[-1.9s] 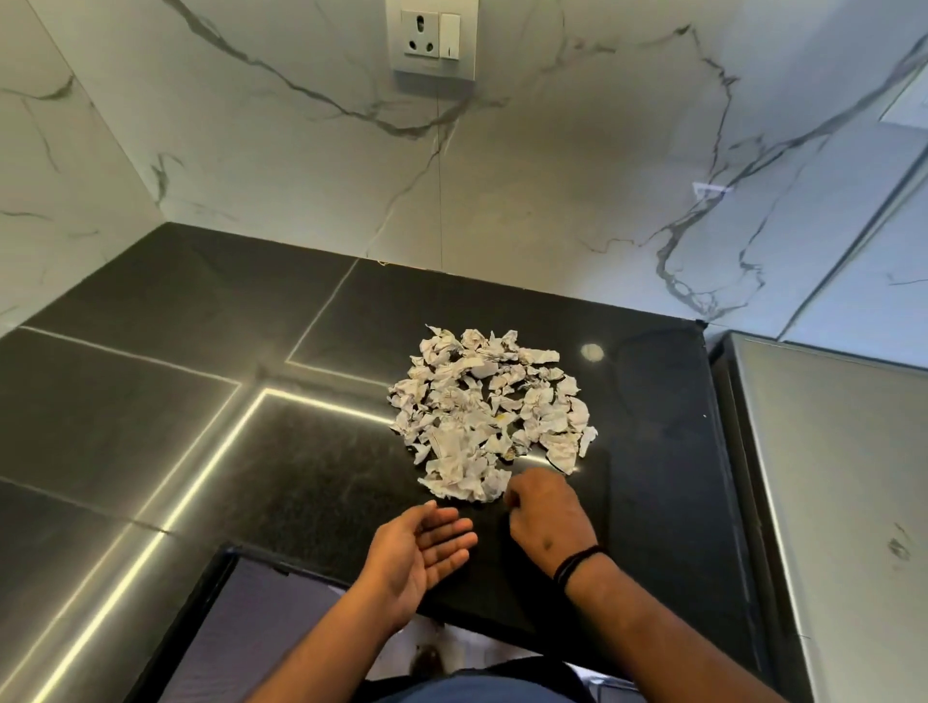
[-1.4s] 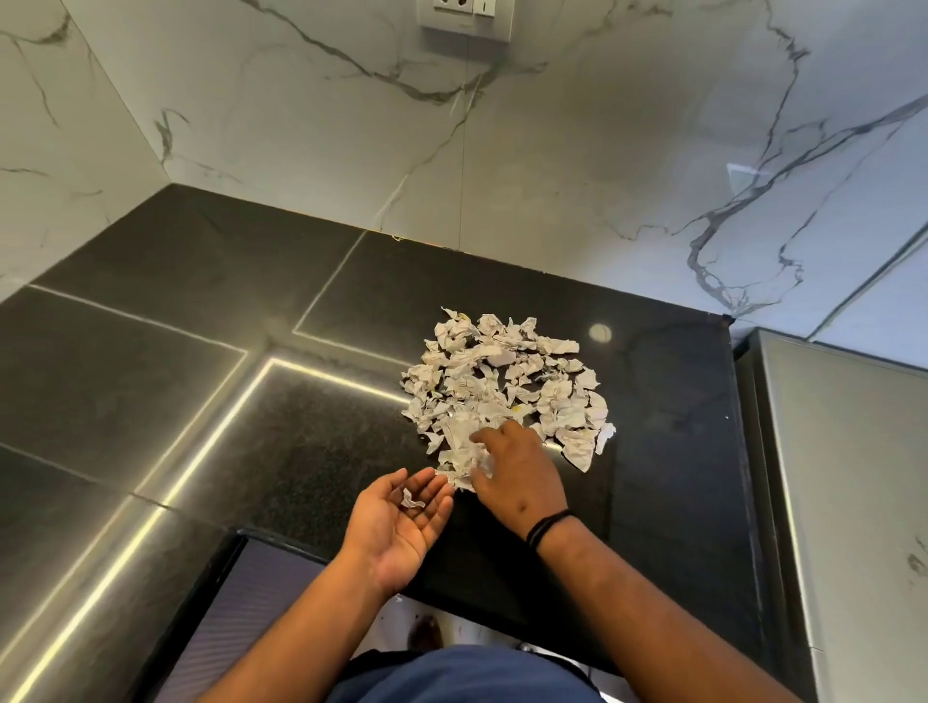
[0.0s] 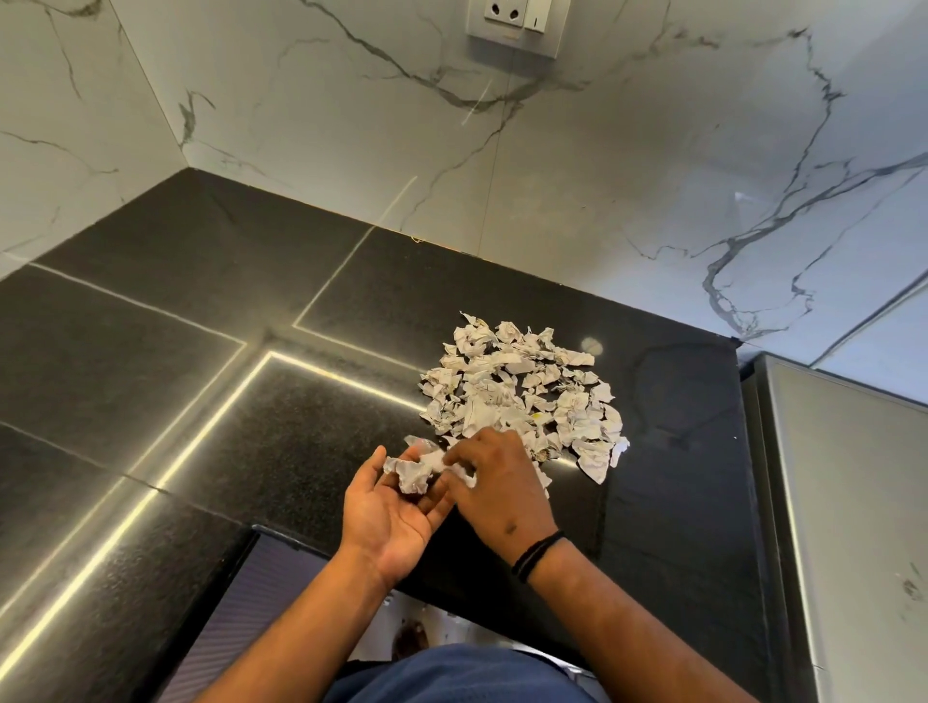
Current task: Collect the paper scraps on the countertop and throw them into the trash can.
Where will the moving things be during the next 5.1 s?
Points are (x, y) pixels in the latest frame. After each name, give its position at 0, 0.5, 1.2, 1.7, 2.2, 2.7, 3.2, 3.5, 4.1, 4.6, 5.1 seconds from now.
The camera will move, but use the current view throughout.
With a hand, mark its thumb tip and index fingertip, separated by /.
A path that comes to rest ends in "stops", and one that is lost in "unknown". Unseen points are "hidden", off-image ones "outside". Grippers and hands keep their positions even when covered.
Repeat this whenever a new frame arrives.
handful of white paper scraps: (415, 470) (409, 478) (411, 461) (404, 472) (413, 467) (416, 461) (421, 469) (430, 469) (477, 446) (374, 614) outside
left hand: (391, 448)/(429, 448) (387, 452)/(423, 449) (378, 437)/(421, 437) (374, 435)/(414, 429) (381, 429)/(423, 428) (387, 425)/(429, 417) (395, 430)/(435, 424) (407, 432)/(446, 426) (463, 419)/(507, 402) (331, 651)/(361, 580) outside
right hand: (442, 469)/(443, 458) (467, 424)/(477, 401) (424, 419)/(422, 416) (499, 437)/(517, 416) (484, 400)/(485, 402) (451, 415)/(448, 414) (535, 435)/(533, 430) (510, 412)/(510, 406) (534, 418)/(535, 388) (424, 572)/(389, 562) outside

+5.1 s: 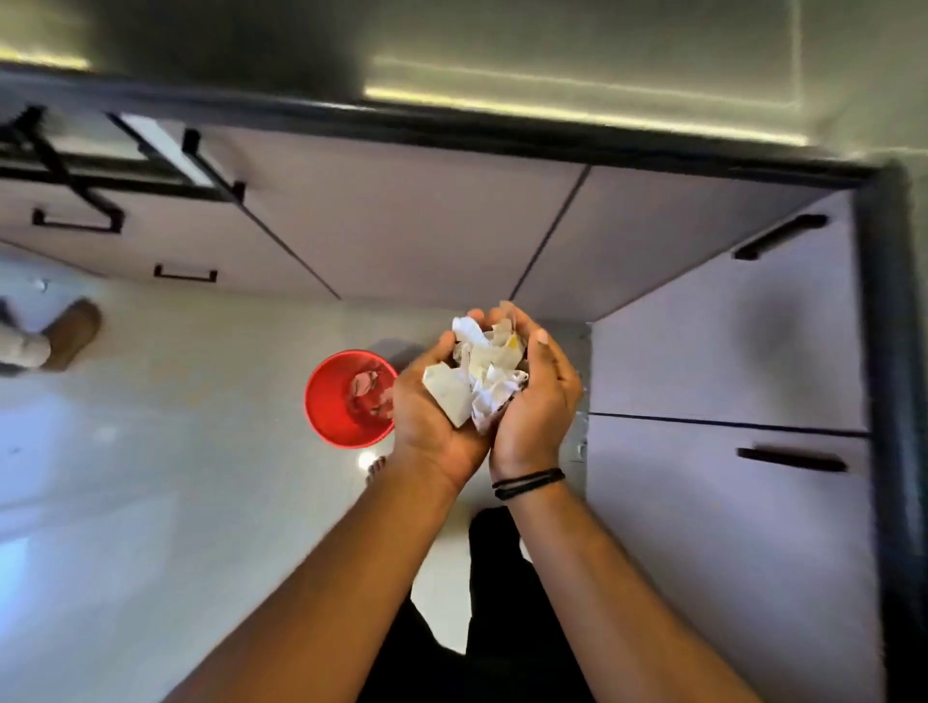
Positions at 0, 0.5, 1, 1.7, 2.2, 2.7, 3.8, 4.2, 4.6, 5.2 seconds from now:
handful of white paper scraps: (478, 371) (367, 407) (350, 406) (375, 399) (375, 399) hidden hidden hidden hidden hidden
left hand: (462, 336)/(486, 318) (342, 393)/(358, 381) (320, 395)/(332, 399) (434, 419)/(445, 419) (821, 462)/(844, 485) outside outside outside outside outside
right hand: (531, 341)/(507, 319) (375, 387)/(360, 383) (364, 386)/(363, 394) (449, 400)/(439, 403) (923, 476)/(893, 470) outside outside outside outside outside

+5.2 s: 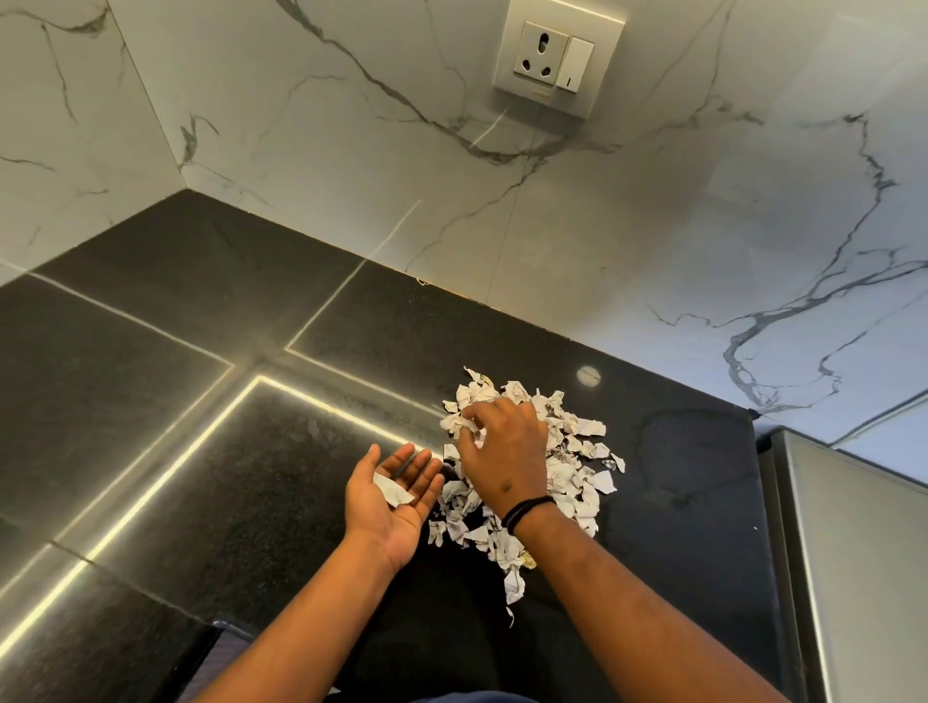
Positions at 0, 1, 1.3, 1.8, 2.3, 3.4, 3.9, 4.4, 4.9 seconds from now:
handful of white paper scraps: (393, 490) (423, 473) (413, 464) (413, 472) (429, 464) (423, 472) (418, 473) (414, 480) (434, 476)
left hand: (382, 444)/(417, 449) (406, 428)/(449, 433) (396, 431)/(425, 425) (393, 437)/(424, 435) (400, 425)/(440, 422) (398, 435)/(434, 430) (394, 434)/(430, 430) (390, 441)/(425, 436) (405, 437)/(441, 432)
right hand: (461, 427)/(462, 417) (460, 448)/(446, 443) (506, 434)/(484, 415) (501, 426)/(495, 427) (470, 446)/(456, 432) (519, 429)/(517, 431) (512, 456)/(506, 445) (496, 458)/(497, 456) (475, 445)/(472, 449)

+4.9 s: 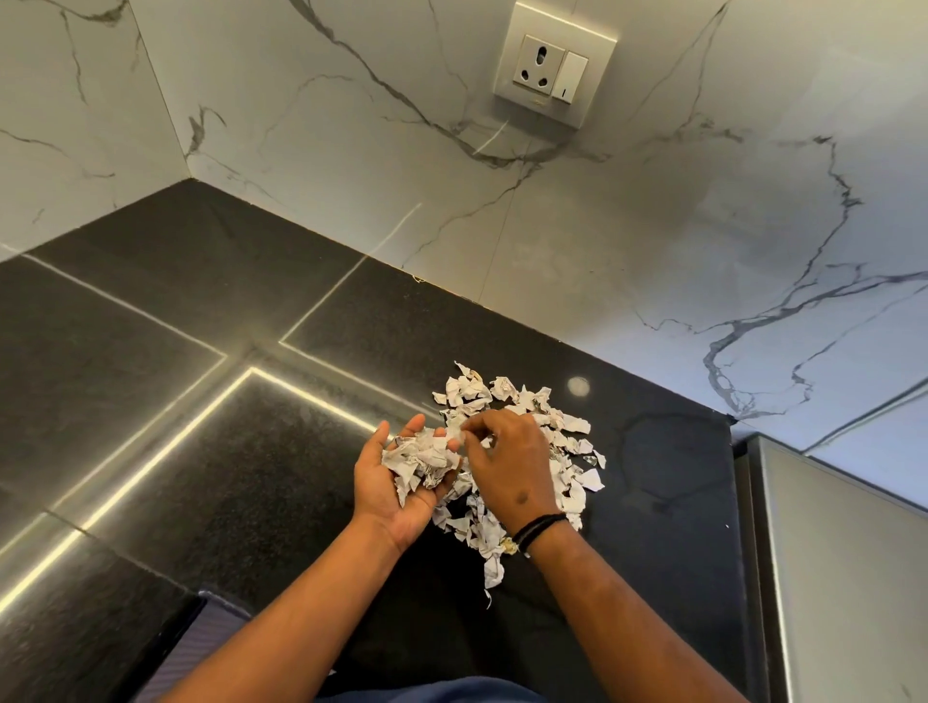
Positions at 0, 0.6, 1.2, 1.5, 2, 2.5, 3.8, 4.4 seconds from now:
handful of white paper scraps: (420, 461) (459, 510) outside outside outside outside hidden hidden
left hand: (394, 422)/(429, 420) (423, 472)/(460, 458) outside outside outside outside outside (393, 503)/(394, 485)
right hand: (461, 431)/(458, 434) (507, 461)/(504, 430) outside outside outside outside (349, 696)/outside (453, 502)/(448, 508)

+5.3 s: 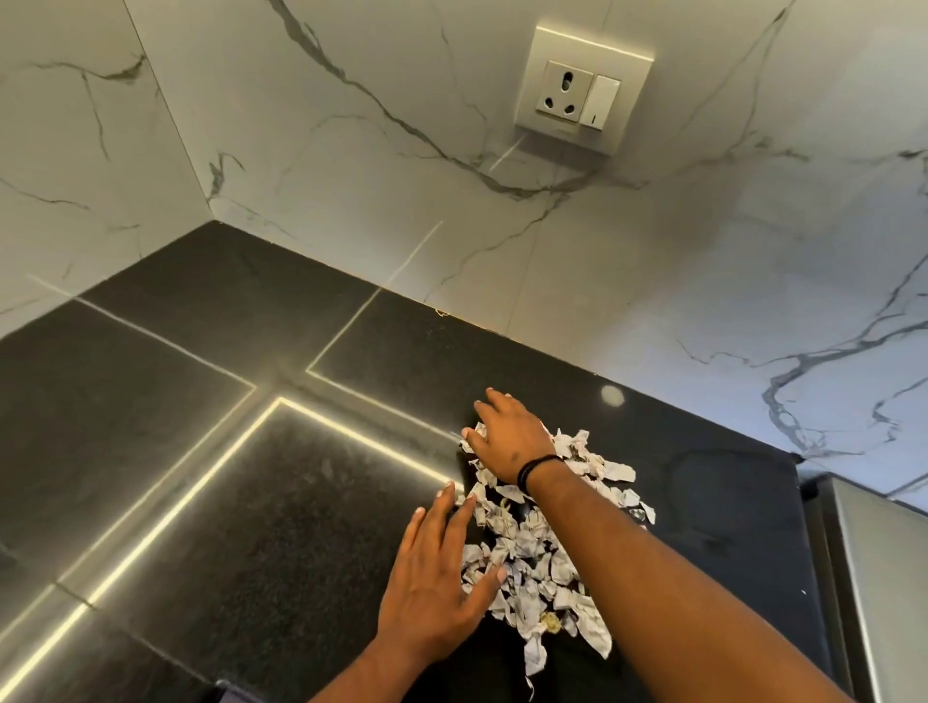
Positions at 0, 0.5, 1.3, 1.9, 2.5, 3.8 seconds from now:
handful of white paper scraps: hidden hidden (531, 459) (444, 513) (457, 504) (474, 520)
pile of torn paper scraps: (548, 529) (548, 540) (558, 566) stops
left hand: (502, 568)/(468, 491) (505, 570)/(472, 497) (441, 491)/(445, 482) (432, 480)/(464, 478) (437, 465)/(476, 465) (455, 474)/(491, 475)
right hand: (469, 429)/(479, 403) (552, 446)/(557, 421) (518, 455)/(519, 434) (569, 471)/(573, 452) (472, 487)/(476, 479) (595, 503)/(570, 487)

